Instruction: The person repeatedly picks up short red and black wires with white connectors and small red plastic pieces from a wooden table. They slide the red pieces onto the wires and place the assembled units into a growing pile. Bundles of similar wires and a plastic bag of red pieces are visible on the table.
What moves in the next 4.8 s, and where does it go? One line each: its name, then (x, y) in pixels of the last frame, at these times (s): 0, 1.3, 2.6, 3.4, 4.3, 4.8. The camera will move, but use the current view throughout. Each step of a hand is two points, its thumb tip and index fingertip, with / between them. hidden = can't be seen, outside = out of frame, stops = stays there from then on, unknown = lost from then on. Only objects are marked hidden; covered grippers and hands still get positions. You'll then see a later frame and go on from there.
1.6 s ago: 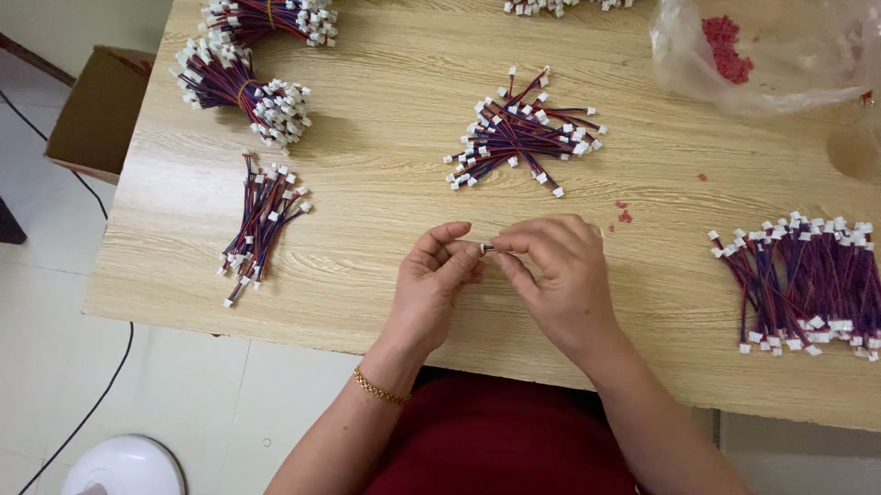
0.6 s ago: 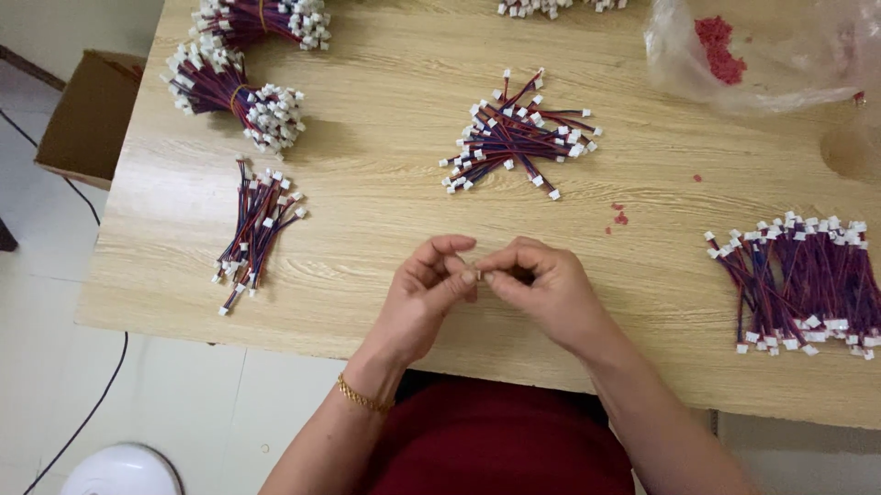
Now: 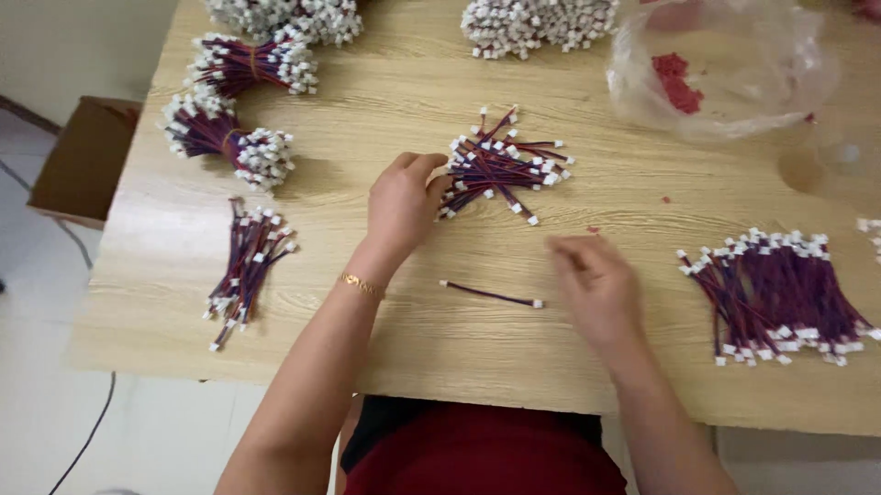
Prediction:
short wire with white connectors: hidden (480, 263) (475, 281) (477, 292) (500, 298) (500, 298)
left hand: (446, 177)/(443, 159) (442, 265)/(446, 255) (463, 281)/(459, 259) (469, 295)/(466, 268) (465, 196)/(458, 184) (447, 209)/(437, 198)
right hand: (559, 255)/(550, 242) (508, 274)/(502, 266) (472, 285)/(473, 276) (479, 297)/(472, 287) (631, 239)/(631, 226) (590, 227)/(595, 223)

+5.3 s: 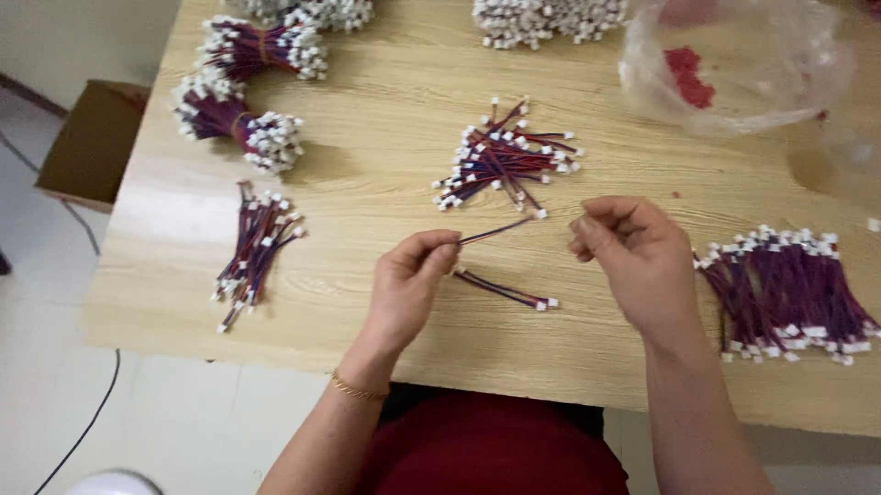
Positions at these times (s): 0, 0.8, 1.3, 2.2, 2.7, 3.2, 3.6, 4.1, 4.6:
short wire with white connectors: (496, 230) (483, 260) (486, 266) (478, 270) (477, 272) (501, 266) stops
short wire with white connectors: hidden hidden hidden hidden hidden hidden (483, 179) (497, 169) (500, 174)
left hand: (448, 247)/(453, 236) (470, 261)/(464, 246) (474, 267)/(468, 250) (470, 270)/(463, 251) (477, 277)/(472, 254) (466, 138)/(466, 117) (459, 142)/(466, 130) (468, 148)/(474, 138) (470, 152)/(476, 145)
right hand: (583, 225)/(587, 211) (484, 260)/(477, 254) (475, 270)/(480, 264) (475, 274)/(475, 269) (480, 276)/(470, 266) (620, 245)/(615, 232) (622, 243)/(617, 232) (619, 247)/(610, 238) (616, 258)/(618, 250)

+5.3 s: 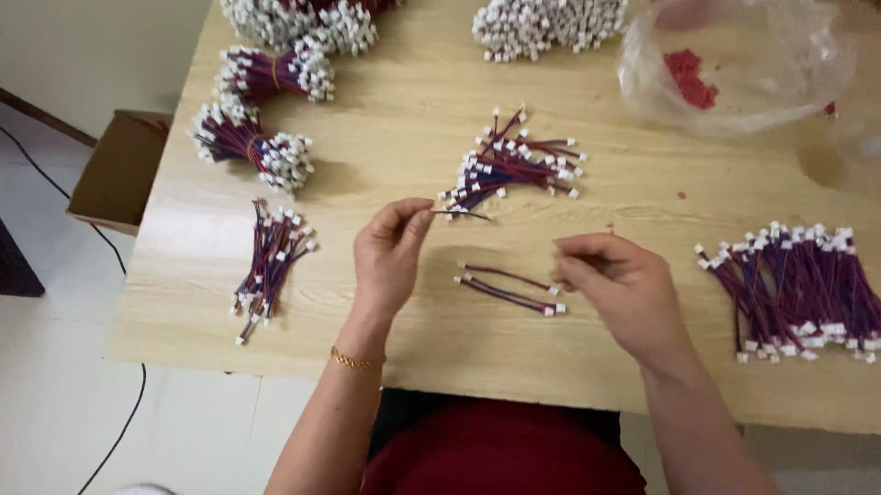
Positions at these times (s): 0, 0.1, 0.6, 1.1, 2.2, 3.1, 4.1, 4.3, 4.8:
short wire with white connectors: (458, 212) (483, 218) (497, 268) (500, 274) (490, 271) (525, 275) stops
short wire with white connectors: hidden hidden hidden hidden hidden (507, 171) (486, 241) (484, 247) (485, 262)
left hand: (427, 213)/(430, 202) (451, 236)/(453, 224) (485, 274)/(477, 246) (489, 274)/(482, 248) (451, 194)/(450, 182) (483, 161)/(481, 151) (464, 242)/(459, 235) (472, 247)/(471, 240) (475, 262)/(467, 239)
right hand: (559, 266)/(562, 250) (522, 271)/(524, 254) (493, 266)/(495, 260) (492, 277)/(492, 271) (495, 274)/(485, 265) (603, 244)/(615, 245) (499, 254)/(499, 240) (485, 256)/(481, 245) (478, 264)/(473, 254)

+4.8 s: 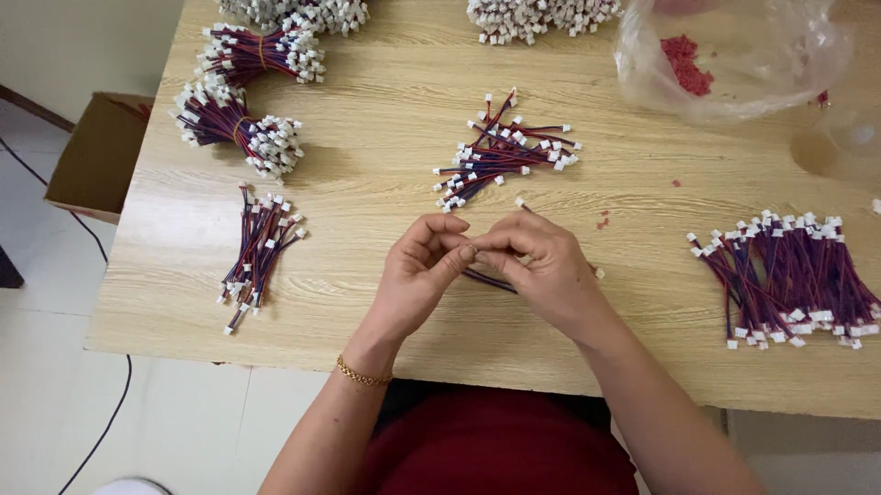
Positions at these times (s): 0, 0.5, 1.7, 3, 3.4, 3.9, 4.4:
short wire with white connectors: (482, 250) (483, 252) (507, 280) stops
short wire with white connectors: hidden hidden (563, 238) (476, 236) (485, 239) (488, 243) (492, 243)
left hand: (472, 250)/(464, 227) (472, 253)/(466, 224) (511, 225)/(509, 222) (468, 242)/(459, 222) (473, 248)/(465, 226) (476, 254)/(468, 227) (446, 229)/(447, 215)
right hand: (476, 252)/(470, 242) (479, 254)/(478, 249) (608, 231)/(610, 223) (480, 242)/(479, 238) (482, 254)/(480, 245) (487, 262)/(483, 249) (488, 254)/(479, 239)

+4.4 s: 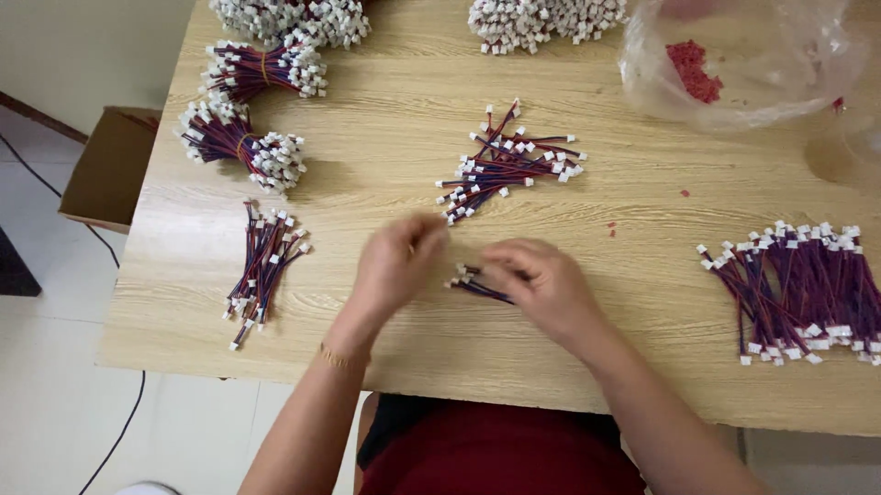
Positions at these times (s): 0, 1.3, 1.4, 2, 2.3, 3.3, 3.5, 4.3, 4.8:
short wire with white connectors: hidden (443, 178) (444, 186) (484, 249) (488, 251) (492, 266) (487, 265) (486, 269) hidden
left hand: (447, 241)/(448, 227) (404, 179)/(401, 178) (410, 193)/(409, 188) (465, 250)/(468, 239) (468, 253)/(471, 242) (479, 265)/(473, 238) (477, 264)/(472, 239) (461, 228)/(459, 216) (474, 168)/(473, 158)
right hand: (489, 268)/(480, 253) (620, 233)/(630, 229) (613, 232)/(623, 220) (506, 254)/(494, 252) (507, 257)/(501, 250) (491, 269)/(489, 261) (485, 272)/(482, 261) (498, 268)/(485, 251) (613, 227)/(618, 213)

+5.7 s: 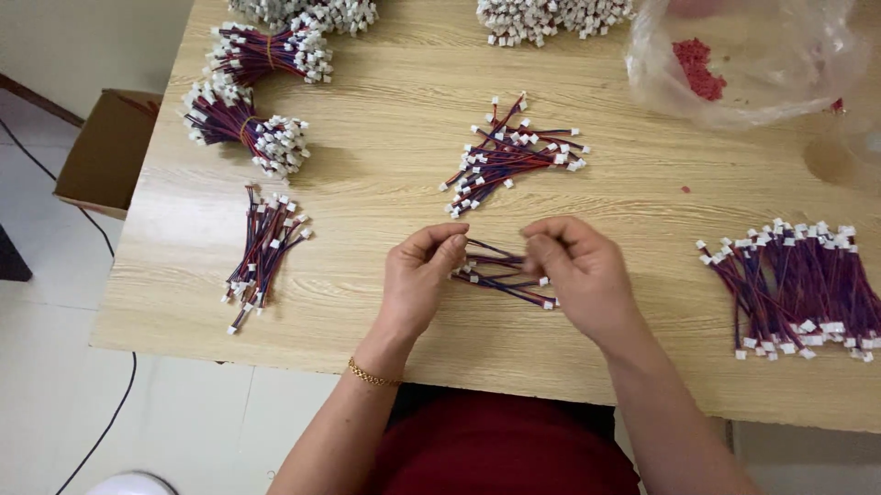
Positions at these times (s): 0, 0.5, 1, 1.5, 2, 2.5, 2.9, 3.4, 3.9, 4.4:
short wire with white connectors: (493, 249) (491, 238) (487, 250) (490, 252) (502, 258) (519, 260) (519, 260) (519, 260) hidden hidden
short wire with white connectors: hidden hidden hidden hidden hidden hidden hidden (515, 145) (519, 189) (527, 233)
left hand: (462, 239)/(464, 228) (467, 238)/(463, 224) (476, 249)/(471, 232) (478, 251)/(475, 230) (487, 261)/(491, 243) (465, 230)/(462, 218) (467, 141)/(467, 119) (478, 142)/(482, 135) (468, 209)/(474, 198) (483, 248)/(483, 225)
right hand: (535, 241)/(526, 231) (499, 243)/(497, 233) (481, 248)/(483, 244) (484, 251)/(484, 246) (496, 262)/(495, 253) (679, 199)/(694, 191) (675, 178)/(674, 180) (612, 207)/(609, 198) (534, 241)/(531, 228) (497, 250)/(502, 243)

